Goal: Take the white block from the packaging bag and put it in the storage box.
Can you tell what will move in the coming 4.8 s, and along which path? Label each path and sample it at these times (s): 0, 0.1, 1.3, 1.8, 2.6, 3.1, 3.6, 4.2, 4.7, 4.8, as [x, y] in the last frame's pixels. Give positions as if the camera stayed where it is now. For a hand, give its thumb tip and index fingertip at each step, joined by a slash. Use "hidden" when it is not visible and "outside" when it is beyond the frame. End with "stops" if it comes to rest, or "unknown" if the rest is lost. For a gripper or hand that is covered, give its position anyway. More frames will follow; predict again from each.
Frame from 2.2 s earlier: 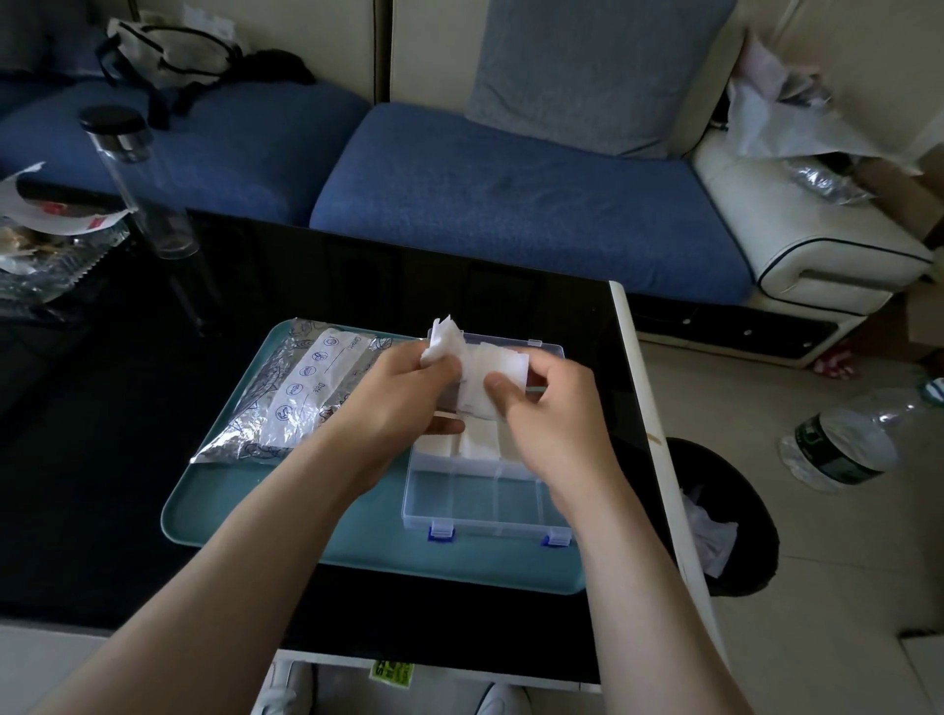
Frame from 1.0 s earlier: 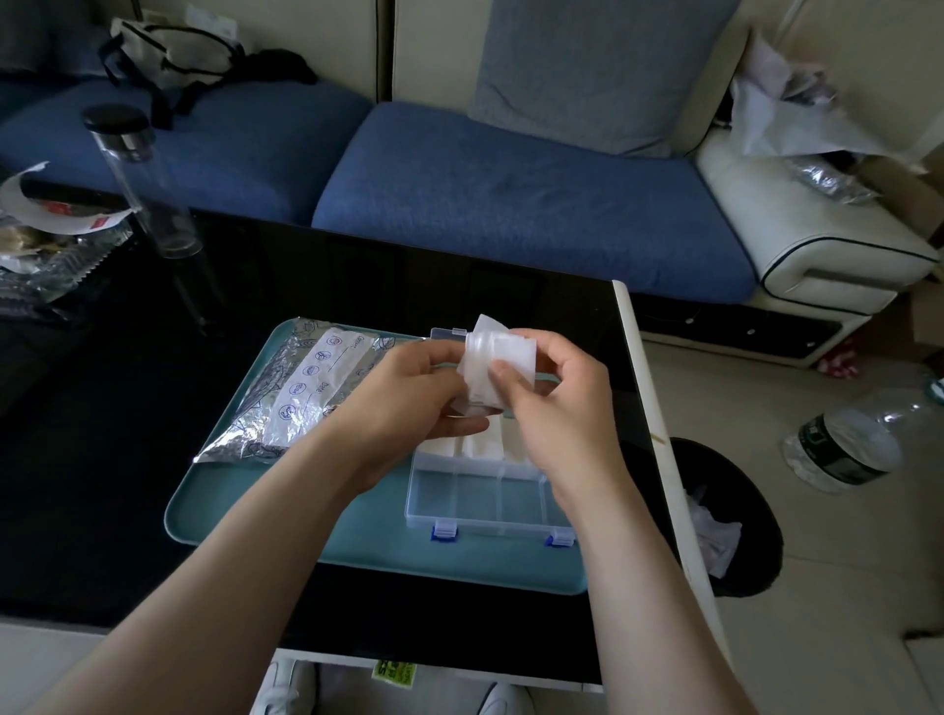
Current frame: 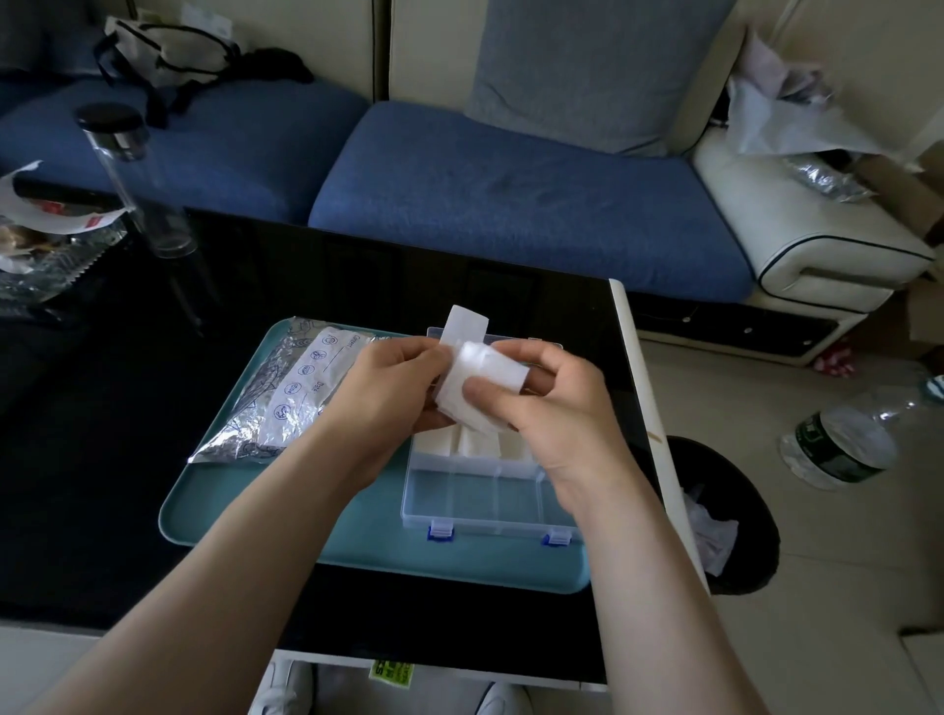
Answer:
small stack of white pads: [478, 380] [477, 382] [478, 372] [476, 362] [485, 377] [486, 379] [483, 378] [513, 378] [529, 419] [529, 420]
left hand: [443, 356]/[469, 366] [445, 354]/[471, 366] [452, 344]/[488, 373] [473, 354]/[517, 394] [461, 357]/[487, 370] [464, 368]/[492, 379] [489, 388]/[510, 394] [471, 408]/[469, 365] [460, 446]/[498, 421] [459, 448]/[494, 421]
right hand: [467, 387]/[493, 347] [463, 391]/[493, 345] [486, 348]/[491, 327] [487, 363]/[501, 327] [498, 379]/[504, 374] [508, 380]/[514, 374] [494, 387]/[497, 369] [526, 388]/[516, 396] [546, 419]/[541, 396] [541, 424]/[541, 401]

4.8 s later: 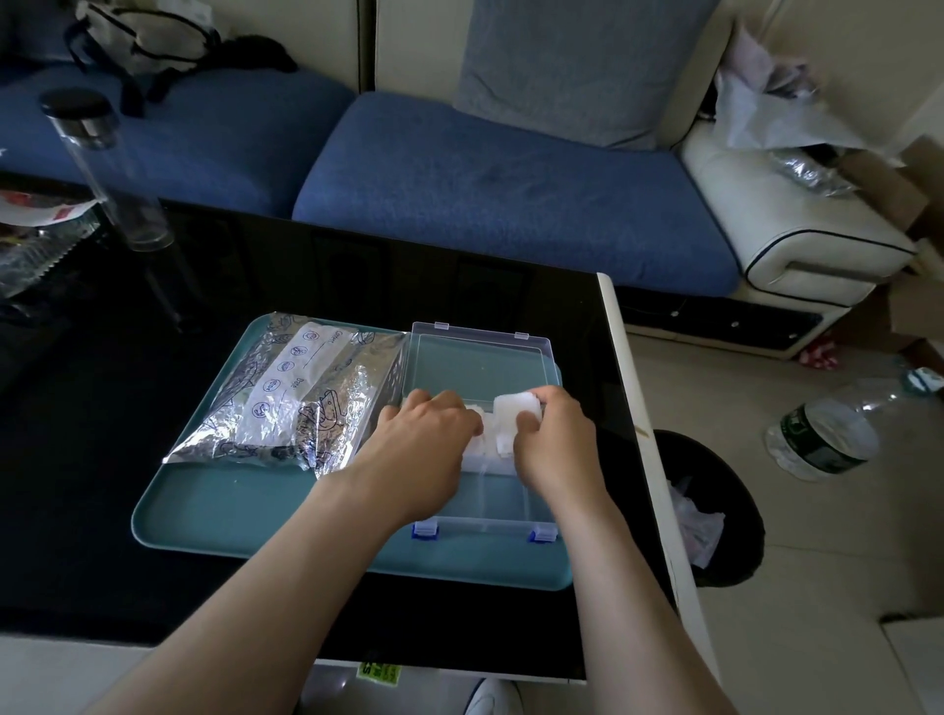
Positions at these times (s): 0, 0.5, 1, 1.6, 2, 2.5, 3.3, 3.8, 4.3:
silver foil packaging bag: [295, 389] [295, 389] [295, 389] [295, 389] [262, 372] [275, 372] [291, 381] [283, 393] [283, 393]
small stack of white pads: [515, 416] [506, 428] [493, 434] [502, 432] stops
small stack of white pads: hidden hidden hidden hidden hidden hidden [363, 374] [434, 321] [458, 346]
left hand: [444, 444]/[480, 417] [449, 452]/[479, 420] [448, 443]/[474, 423] [390, 418]/[335, 360] [317, 374]/[308, 386] [279, 370]/[284, 361] [316, 362]/[295, 350] [395, 307]/[430, 332] [436, 338]/[470, 342]
right hand: [527, 420]/[527, 397] [505, 421]/[537, 403] [520, 447]/[496, 444] [466, 399]/[437, 370] [372, 400]/[363, 373] [318, 407]/[325, 426] [391, 375]/[372, 370] [451, 310]/[439, 338] [446, 371]/[478, 287]

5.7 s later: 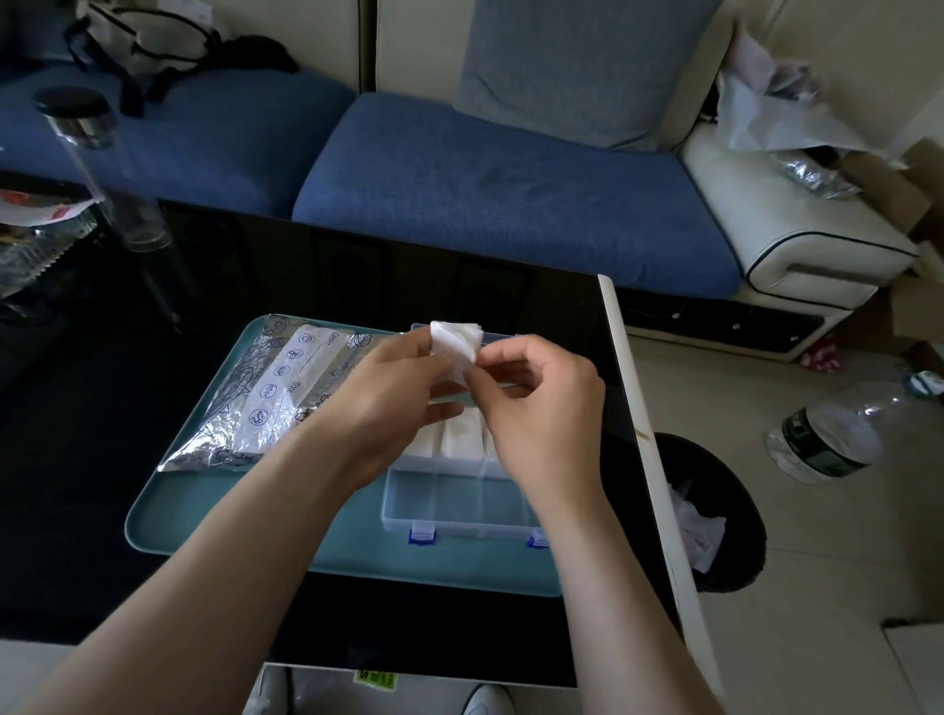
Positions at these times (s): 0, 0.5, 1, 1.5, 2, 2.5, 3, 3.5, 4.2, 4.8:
silver foil packaging bag: [273, 392] [273, 392] [273, 392] [273, 392] [273, 392] [273, 392] [273, 392] [273, 392] [284, 377] [302, 382]
small stack of white pads: [456, 346] [460, 338] [477, 350] [566, 423] [540, 432] [527, 442] [527, 438] [533, 443] [541, 450] [541, 450]
left hand: [447, 365]/[476, 356] [457, 352]/[485, 340] [459, 360]/[476, 350] [461, 437]/[504, 412] [476, 466]/[513, 436] [476, 471]/[513, 443] [478, 470]/[514, 442] [472, 435]/[505, 414] [315, 369]/[313, 371] [286, 377]/[304, 348]
right hand: [472, 368]/[477, 358] [476, 352]/[485, 333] [484, 354]/[483, 339] [583, 416]/[577, 402] [554, 433]/[562, 416] [550, 441]/[543, 441] [558, 428]/[543, 421] [546, 422]/[537, 417] [380, 405]/[374, 367] [362, 369]/[353, 380]

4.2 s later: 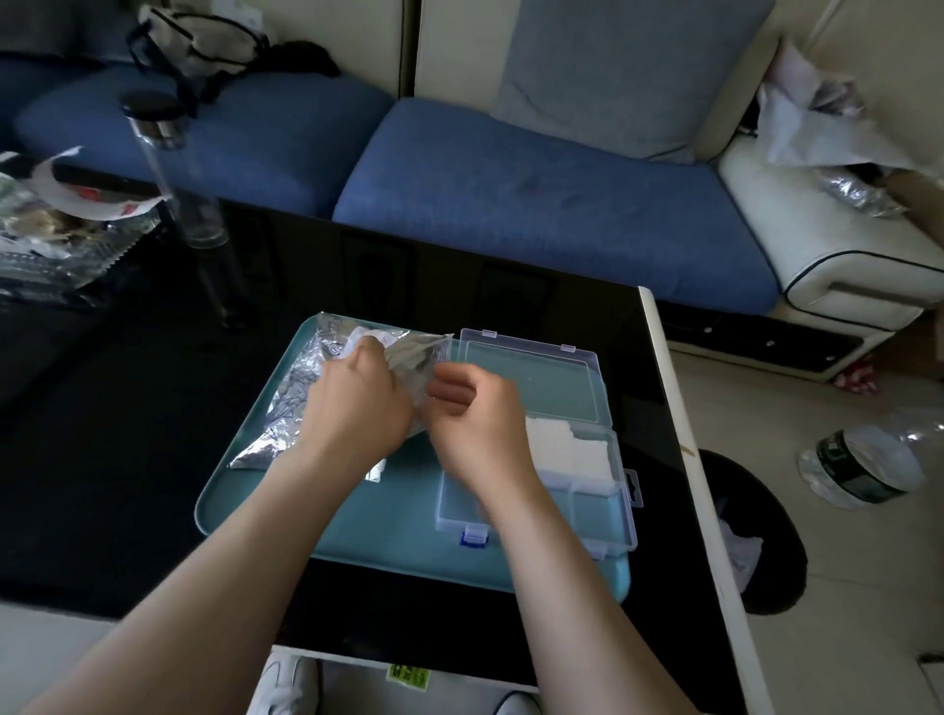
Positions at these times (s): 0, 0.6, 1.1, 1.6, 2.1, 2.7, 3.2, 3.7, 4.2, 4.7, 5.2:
silver foil packaging bag: [339, 376] [340, 378] [339, 376] [353, 376] [340, 375] [348, 376] [322, 371] [316, 369] stops
loose bunch of white pads: hidden hidden [417, 375] [424, 383] [429, 382] [418, 385] [424, 382] [427, 371] [427, 366] [424, 359] [447, 358]
left hand: [378, 370]/[374, 372] [351, 377]/[365, 349] [352, 374]/[363, 360] [357, 371]/[375, 366] [369, 350]/[379, 346] [364, 374]/[378, 352] [394, 404]/[406, 344] [422, 421]/[397, 373] [413, 418]/[399, 362] [412, 416]/[399, 356] [417, 411]/[408, 367]
right hand: [439, 408]/[433, 371] [420, 372]/[410, 382] [401, 386]/[408, 383] [400, 387]/[412, 372] [421, 386]/[422, 360] [398, 405]/[408, 378] [409, 393]/[422, 362] [434, 397]/[438, 396] [422, 361]/[436, 373] [423, 351]/[430, 364] [461, 351]/[469, 352]

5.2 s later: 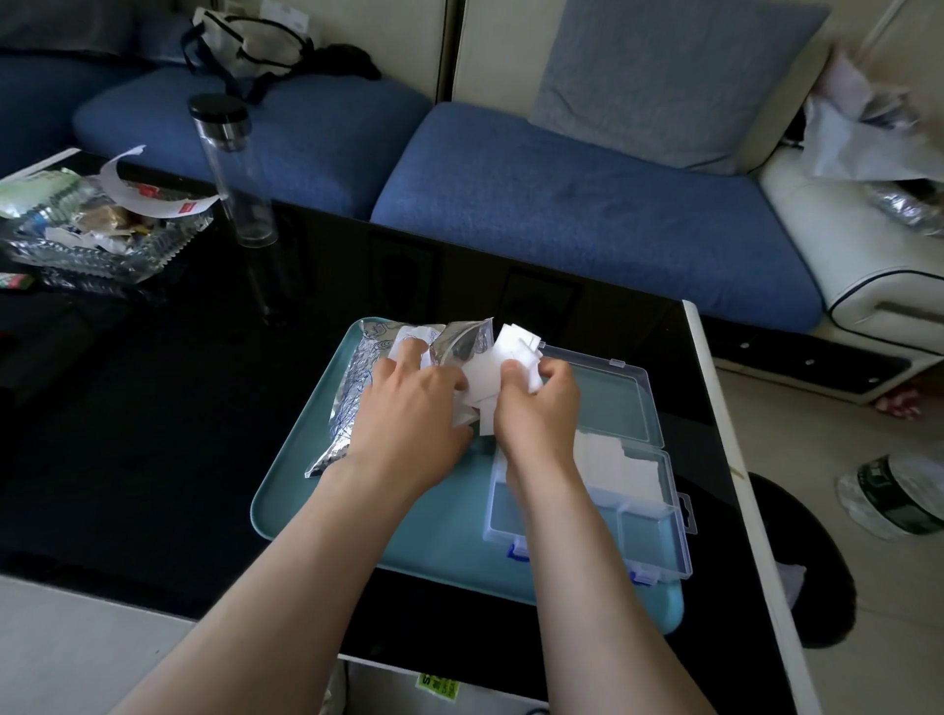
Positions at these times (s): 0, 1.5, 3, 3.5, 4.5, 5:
silver foil packaging bag: [375, 376] [427, 418] stops
loose bunch of white pads: [501, 369] [563, 425] [594, 419] [591, 406] [590, 415] [596, 408]
left hand: [472, 421]/[463, 376] [568, 408]/[572, 414] [566, 396]/[595, 405] [598, 407]/[615, 400] [575, 393]/[606, 404] [616, 431]/[600, 419]
right hand: [516, 362]/[523, 363] [693, 449]/[709, 394] [641, 407]/[655, 386] [636, 385]/[638, 387] [636, 394]/[618, 383] [614, 403]/[627, 371]

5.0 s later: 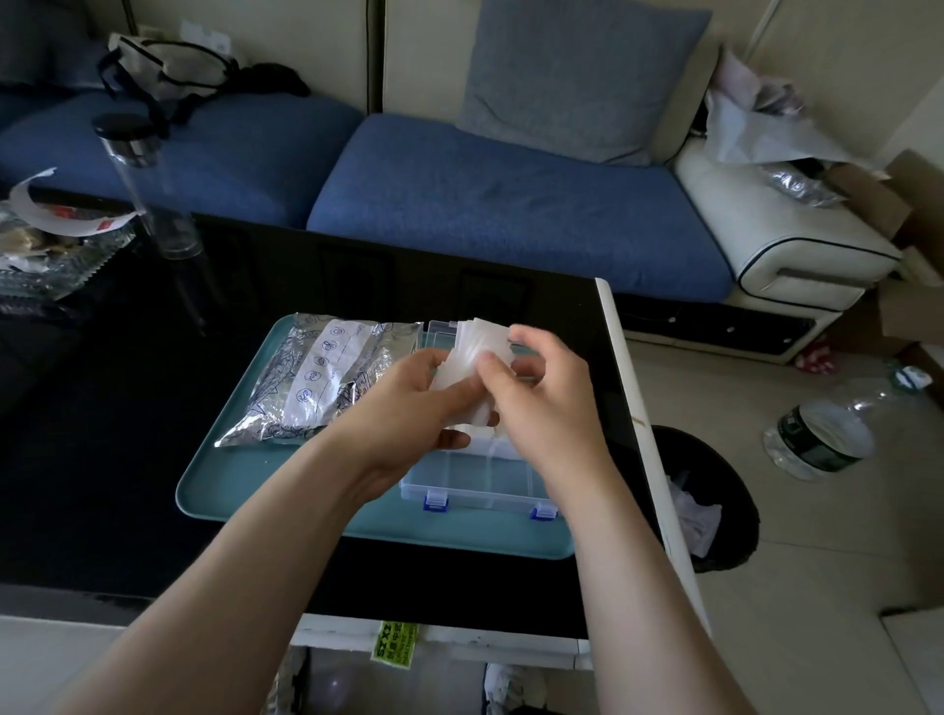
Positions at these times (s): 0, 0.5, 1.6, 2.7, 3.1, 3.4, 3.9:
loose bunch of white pads: [474, 361] [496, 366] [476, 377] [449, 384] [463, 382] [460, 382] [454, 383]
left hand: [488, 377]/[483, 372] [458, 375]/[480, 371] [459, 342]/[480, 360] [437, 353]/[457, 368] [457, 370]/[469, 375] [469, 379]/[480, 377] [471, 381]/[486, 381]
right hand: [485, 353]/[499, 327] [519, 351]/[512, 342] [485, 364]/[487, 339] [468, 396]/[479, 356] [501, 373]/[509, 353] [509, 374]/[520, 346] [461, 427]/[480, 330]

